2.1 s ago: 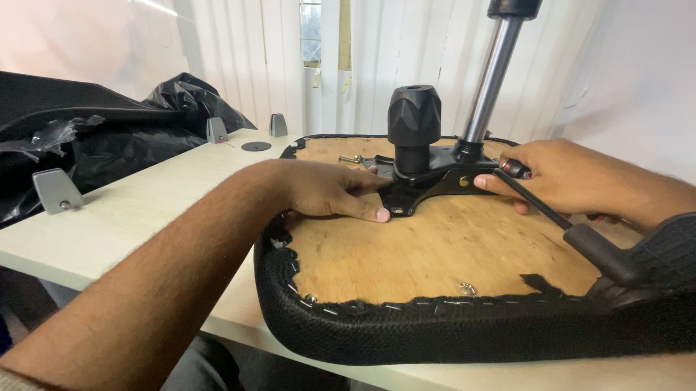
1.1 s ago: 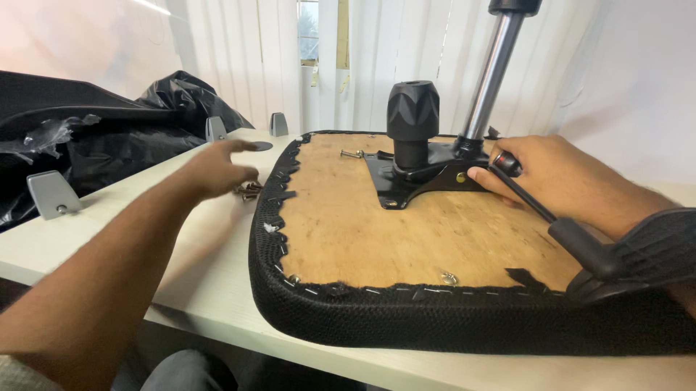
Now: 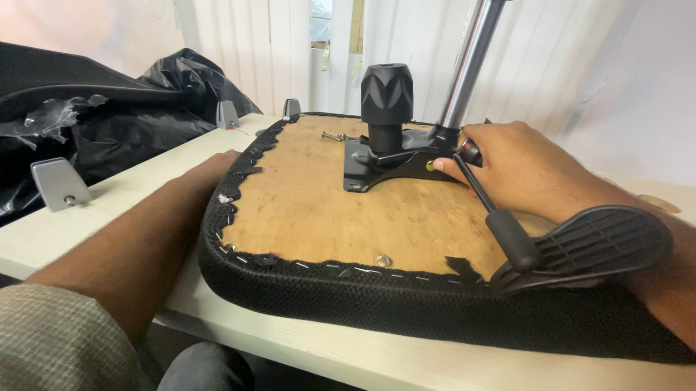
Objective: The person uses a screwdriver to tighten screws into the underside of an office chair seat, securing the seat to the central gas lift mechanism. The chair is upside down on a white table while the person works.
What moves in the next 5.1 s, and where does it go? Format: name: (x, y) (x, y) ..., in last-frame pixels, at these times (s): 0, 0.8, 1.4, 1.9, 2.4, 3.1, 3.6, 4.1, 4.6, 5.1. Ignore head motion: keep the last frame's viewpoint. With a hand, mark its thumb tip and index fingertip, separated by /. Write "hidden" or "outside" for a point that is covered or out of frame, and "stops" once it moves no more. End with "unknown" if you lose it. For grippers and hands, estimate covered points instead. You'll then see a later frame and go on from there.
red and black screwdriver: (470, 152) (455, 140) (637, 75) (423, 55) (401, 111) (387, 106) (365, 104) (364, 99) stops
small silver screw: (384, 261) (384, 261) (384, 261) (384, 261) (384, 261) (384, 261) (384, 261) (363, 240) (341, 219) (343, 219)
left hand: (249, 172)/(249, 163) (231, 163)/(235, 156) (286, 97)/(285, 99) (359, 141)/(370, 160) (348, 192)/(373, 187) (356, 184)/(374, 196) (362, 207)/(369, 204) (367, 228)/(359, 222) (345, 233)/(346, 225) (347, 234)/(346, 225)
right hand: (430, 169)/(468, 173) (422, 157)/(456, 169) outside/(563, 1) outside outside outside/(388, 21) outside outside outside outside

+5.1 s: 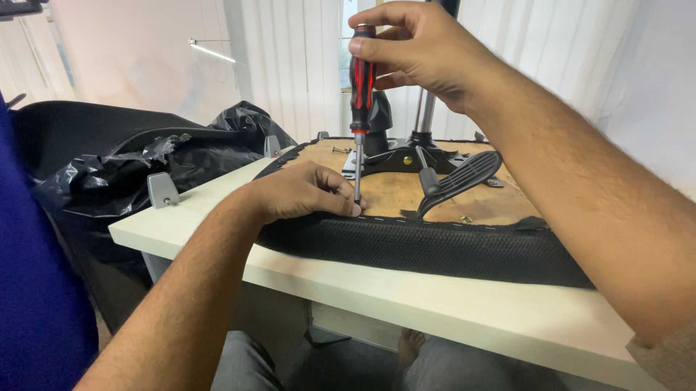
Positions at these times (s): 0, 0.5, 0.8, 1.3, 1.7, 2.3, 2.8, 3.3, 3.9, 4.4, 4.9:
right hand: (355, 47)/(355, 25) (358, 52)/(352, 29) (354, 46)/(362, 28) (349, 47)/(341, 19) (354, 47)/(336, 22) (347, 55)/(345, 28) (347, 38)/(342, 21) (350, 59)/(350, 24) (356, 51)/(347, 21) (351, 69)/(357, 30) (350, 70)/(351, 29)

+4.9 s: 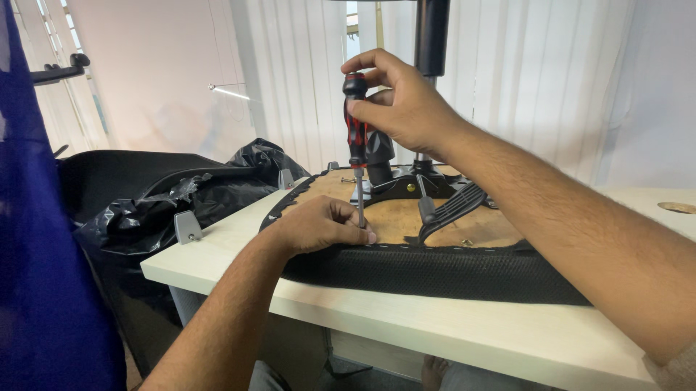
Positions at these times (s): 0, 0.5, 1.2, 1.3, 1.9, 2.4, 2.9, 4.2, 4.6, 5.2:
right hand: (347, 108)/(347, 72) (343, 103)/(338, 64) (354, 97)/(346, 70) (347, 98)/(348, 72) (347, 97)/(368, 76) (348, 96)/(346, 65) (352, 101)/(359, 76) (351, 101)/(356, 68) (347, 103)/(352, 66) (351, 96)/(350, 61)

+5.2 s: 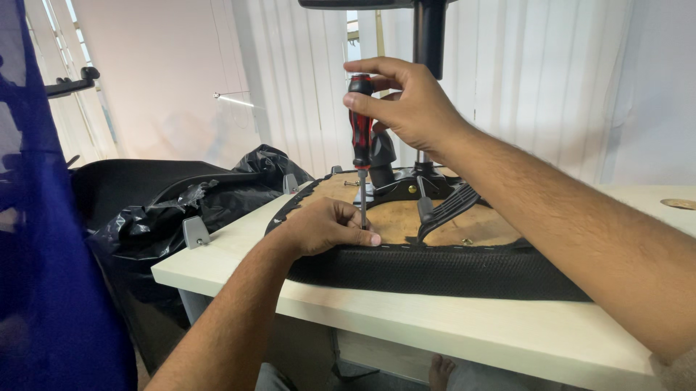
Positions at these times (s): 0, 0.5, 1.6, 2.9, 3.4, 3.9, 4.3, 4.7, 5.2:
right hand: (350, 100)/(349, 65) (354, 96)/(349, 72) (352, 106)/(353, 73) (358, 111)/(365, 79) (352, 102)/(364, 75) (353, 95)/(352, 68) (360, 94)/(357, 68) (355, 99)/(355, 72) (350, 104)/(351, 63)

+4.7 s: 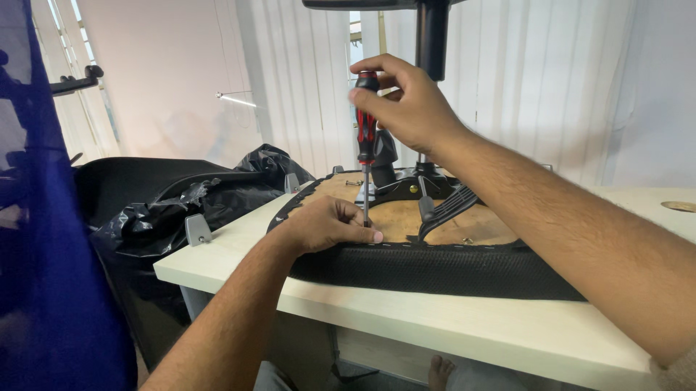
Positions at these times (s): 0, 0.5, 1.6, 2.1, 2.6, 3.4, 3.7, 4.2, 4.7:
right hand: (357, 100)/(356, 74) (352, 106)/(353, 65) (353, 94)/(360, 59) (360, 96)/(355, 68) (354, 103)/(358, 74) (362, 103)/(363, 68) stops

